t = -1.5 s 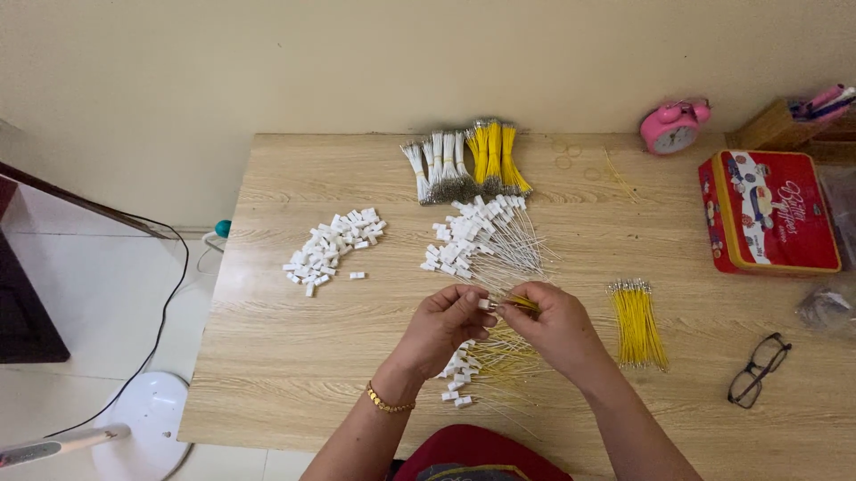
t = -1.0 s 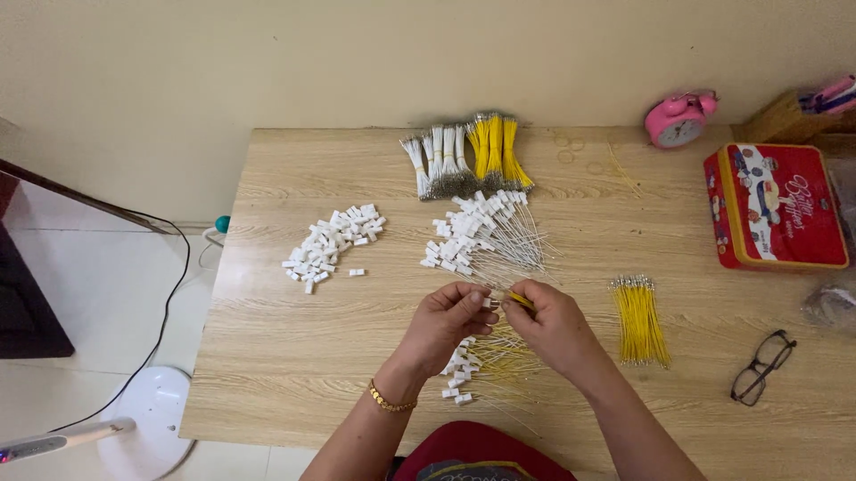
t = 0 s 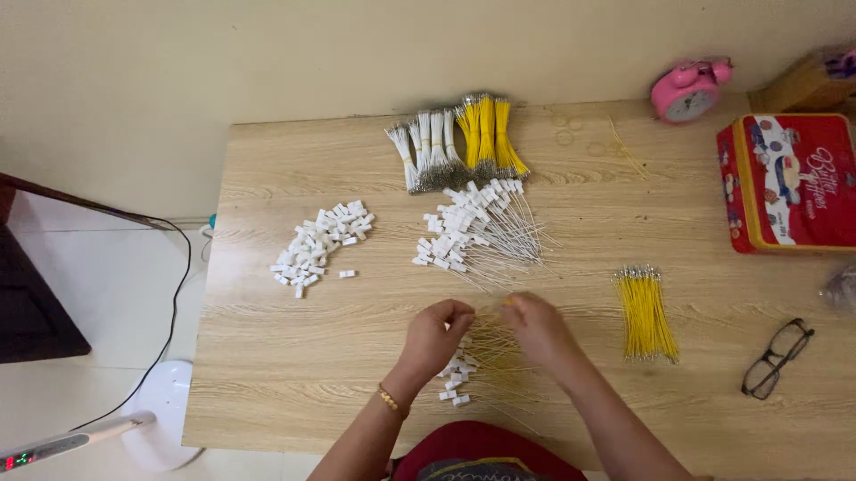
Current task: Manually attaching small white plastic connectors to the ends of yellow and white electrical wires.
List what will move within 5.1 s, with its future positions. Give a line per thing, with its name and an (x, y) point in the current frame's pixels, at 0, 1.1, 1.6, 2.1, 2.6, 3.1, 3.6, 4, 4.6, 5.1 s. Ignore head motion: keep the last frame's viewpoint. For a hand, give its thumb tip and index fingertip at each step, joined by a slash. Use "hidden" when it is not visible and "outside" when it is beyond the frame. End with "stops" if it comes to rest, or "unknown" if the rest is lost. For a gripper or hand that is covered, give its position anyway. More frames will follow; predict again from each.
small bunch of yellow wires: (506, 307) (552, 278) (572, 274) (553, 278) (535, 289) (533, 295) (536, 294) (533, 304) (521, 298) (495, 313)
white connector with wire: hidden hidden (494, 238) (490, 252) (494, 287) (491, 297) (485, 291) (479, 292) (483, 296) (475, 316)
left hand: (471, 320)/(472, 315) (482, 243)/(481, 244) (493, 241)/(495, 239) (484, 257)/(488, 246) (484, 284)/(489, 275) (483, 289)/(489, 288) (471, 282)/(479, 279) (465, 281)/(474, 278) (468, 287)/(475, 284) (469, 315)/(470, 310)
right hand: (509, 312)/(502, 313) (538, 285)/(539, 291) (553, 282)/(549, 275) (528, 284)/(528, 282) (509, 298)/(510, 287) (504, 307)/(503, 288) (506, 302)/(509, 294) (502, 309)/(508, 307) (507, 307)/(500, 307) (491, 324)/(491, 322)

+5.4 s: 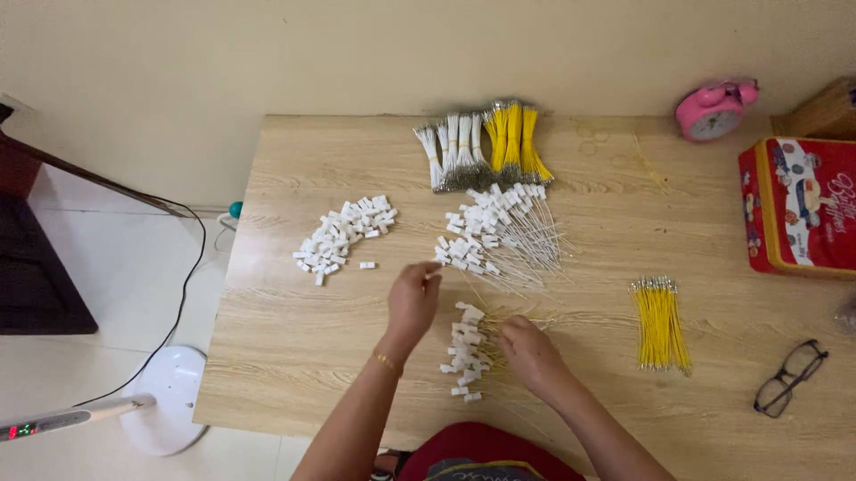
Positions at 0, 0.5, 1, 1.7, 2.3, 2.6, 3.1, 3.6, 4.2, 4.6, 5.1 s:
small bunch of yellow wires: (508, 330) (536, 316) (545, 301) (528, 319) (528, 320) (526, 315) (512, 324) (548, 316) (557, 309) (540, 303) (518, 318)
white connector with wire: hidden (447, 249) (453, 261) (482, 313) (490, 320) (488, 317) (486, 324) (473, 319) hidden hidden hidden
white connector with wire: hidden hidden hidden hidden hidden hidden hidden hidden (442, 263) (445, 271) (478, 306)
left hand: (438, 278)/(439, 268) (439, 252)/(452, 244) (454, 272)/(454, 255) (473, 316)/(480, 301) (477, 317)/(488, 309) (476, 316)/(486, 304) (476, 325)/(482, 315) (471, 332)/(472, 322) (440, 271)/(441, 259) (439, 276)/(438, 262) (468, 304)/(479, 294)
right hand: (502, 337)/(503, 346) (525, 322)/(523, 325) (523, 307)/(520, 301) (517, 329)/(514, 327) (515, 331)/(513, 328) (514, 326)/(513, 327) (503, 330)/(503, 335) (544, 316)/(532, 311) (551, 309)/(543, 305) (532, 305)/(525, 296) (517, 326)/(513, 321)

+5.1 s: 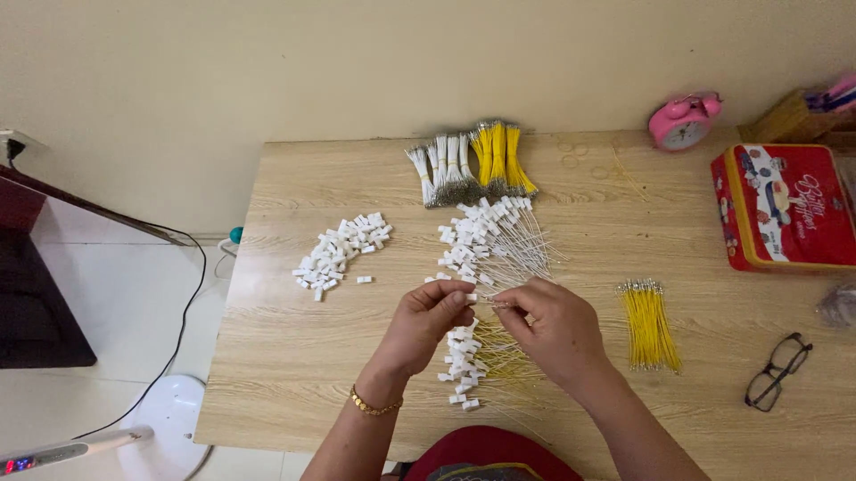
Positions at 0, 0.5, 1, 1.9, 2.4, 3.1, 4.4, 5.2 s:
small bunch of yellow wires: (506, 303) (513, 311) (513, 316) (500, 316) (495, 320) (508, 301) (527, 303) (522, 304)
white connector with wire: (469, 298) (480, 308) (486, 314) (476, 319) (475, 325) hidden hidden hidden
white connector with wire: (446, 288) (446, 288) (446, 288) (446, 288) (446, 288) (446, 295) (480, 302) (483, 304)
left hand: (460, 296)/(470, 288) (470, 296)/(478, 298) (477, 305)/(484, 308) (462, 308)/(473, 311) (465, 316)/(468, 320) (447, 304)/(446, 293) (469, 300)/(477, 295) (472, 300)/(479, 295)
right hand: (505, 311)/(501, 306) (509, 315)/(506, 313) (510, 319)/(509, 320) (493, 323)/(494, 322) (493, 328)/(491, 325) (505, 307)/(501, 304) (509, 310)/(506, 305) (506, 313)/(506, 313)

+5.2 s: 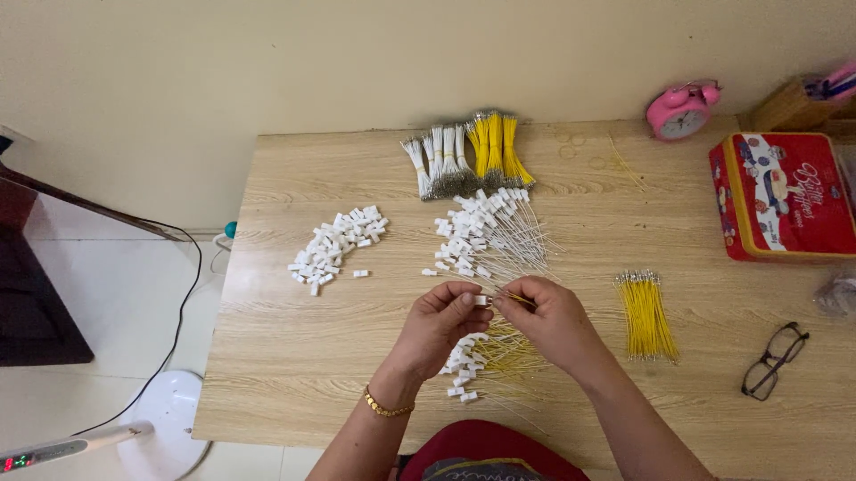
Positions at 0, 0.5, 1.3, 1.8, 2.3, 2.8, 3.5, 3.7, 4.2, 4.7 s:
small bunch of yellow wires: (519, 299) (511, 303) (497, 313) (495, 312) (507, 299) (512, 296) (504, 295) (503, 298) (505, 298) hidden
white connector with wire: (480, 299) (481, 303) (481, 316) (470, 284) stops
white connector with wire: (428, 273) (428, 273) (428, 273) (426, 276) (429, 283) (470, 295) (470, 295) (472, 295) (478, 296) (482, 309)
left hand: (469, 295)/(476, 290) (469, 297)/(475, 293) (473, 313)/(475, 311) (429, 285)/(425, 274) (439, 287)/(437, 274) (465, 299)/(471, 282) (465, 297)/(468, 279) (467, 297)/(470, 280) (471, 298)/(472, 283) (473, 311)/(474, 300)
right hand: (503, 308)/(503, 308) (499, 310)/(501, 313) (494, 320)/(495, 323) (493, 317)/(485, 313) (496, 308)/(492, 297) (502, 302)/(497, 298) (499, 305)/(498, 308) (500, 305)/(499, 306) (502, 302)/(501, 302) (494, 316)/(497, 319)

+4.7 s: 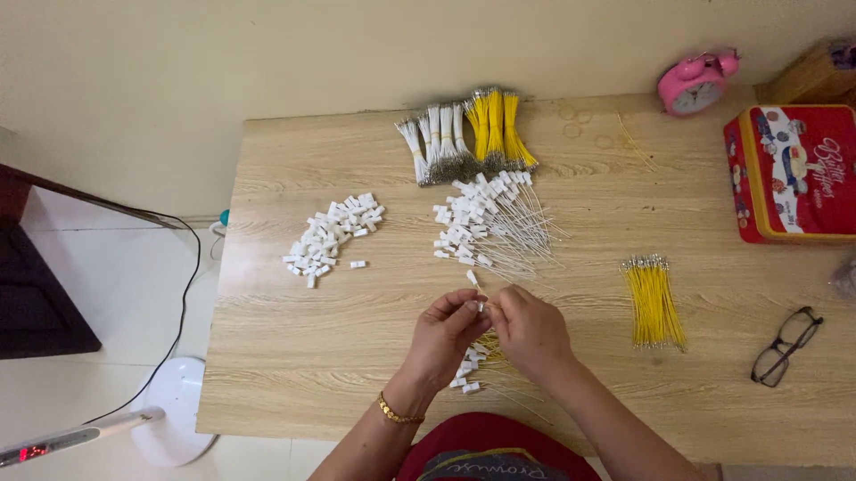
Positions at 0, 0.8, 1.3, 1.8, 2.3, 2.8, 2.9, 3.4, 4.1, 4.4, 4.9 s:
small bunch of yellow wires: hidden hidden (527, 279) (502, 294) (502, 298) (501, 293) (502, 294) hidden hidden hidden hidden
white connector with wire: hidden hidden (486, 266) (476, 289) (482, 295) (481, 293) (483, 295) (481, 303) (481, 321) hidden hidden
left hand: (472, 306)/(473, 294) (480, 268)/(482, 266) (489, 270)/(489, 258) (460, 276)/(476, 278) (467, 280)/(481, 284) (462, 277)/(478, 282) (465, 276)/(479, 282) (466, 289)/(476, 291) (451, 282)/(450, 271) (470, 263)/(463, 265) (467, 280)/(463, 263)
right hand: (493, 311)/(497, 314) (517, 299)/(503, 289) (522, 285)/(515, 282) (507, 301)/(506, 299) (510, 303)/(508, 304) (508, 303)/(508, 301) (511, 301)/(512, 303) (500, 307)/(500, 309) (496, 320)/(500, 323) (512, 306)/(513, 309) (647, 294)/(662, 305)

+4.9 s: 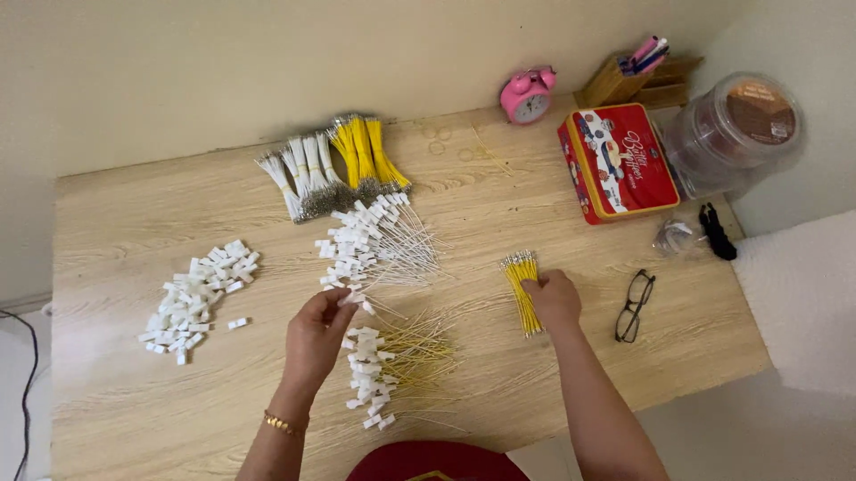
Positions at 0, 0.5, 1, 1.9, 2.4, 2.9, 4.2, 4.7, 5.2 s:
small bunch of yellow wires: (531, 277) (548, 259) (559, 253) (417, 297) (409, 310) (399, 316) (384, 333) (433, 290) (424, 295)
white connector with wire: (353, 297) (340, 311) (344, 315) (367, 318) (367, 321) (368, 323) (364, 345) hidden hidden
white connector with wire: hidden hidden hidden hidden hidden hidden hidden (337, 287) (326, 301)
left hand: (354, 310)/(347, 293) (343, 320)/(339, 303) (346, 323)/(349, 308) (366, 321)/(365, 305) (355, 322)/(362, 307) (358, 323)/(364, 312) (365, 348)/(361, 340) (336, 301)/(337, 292) (331, 306)/(329, 298)
right hand: (523, 282)/(537, 288) (545, 266)/(548, 265) (549, 256)/(549, 255) (401, 313)/(402, 315) (395, 325)/(398, 319) (392, 327)/(386, 322) (400, 346)/(386, 343) (431, 299)/(434, 305) (411, 311)/(413, 311)

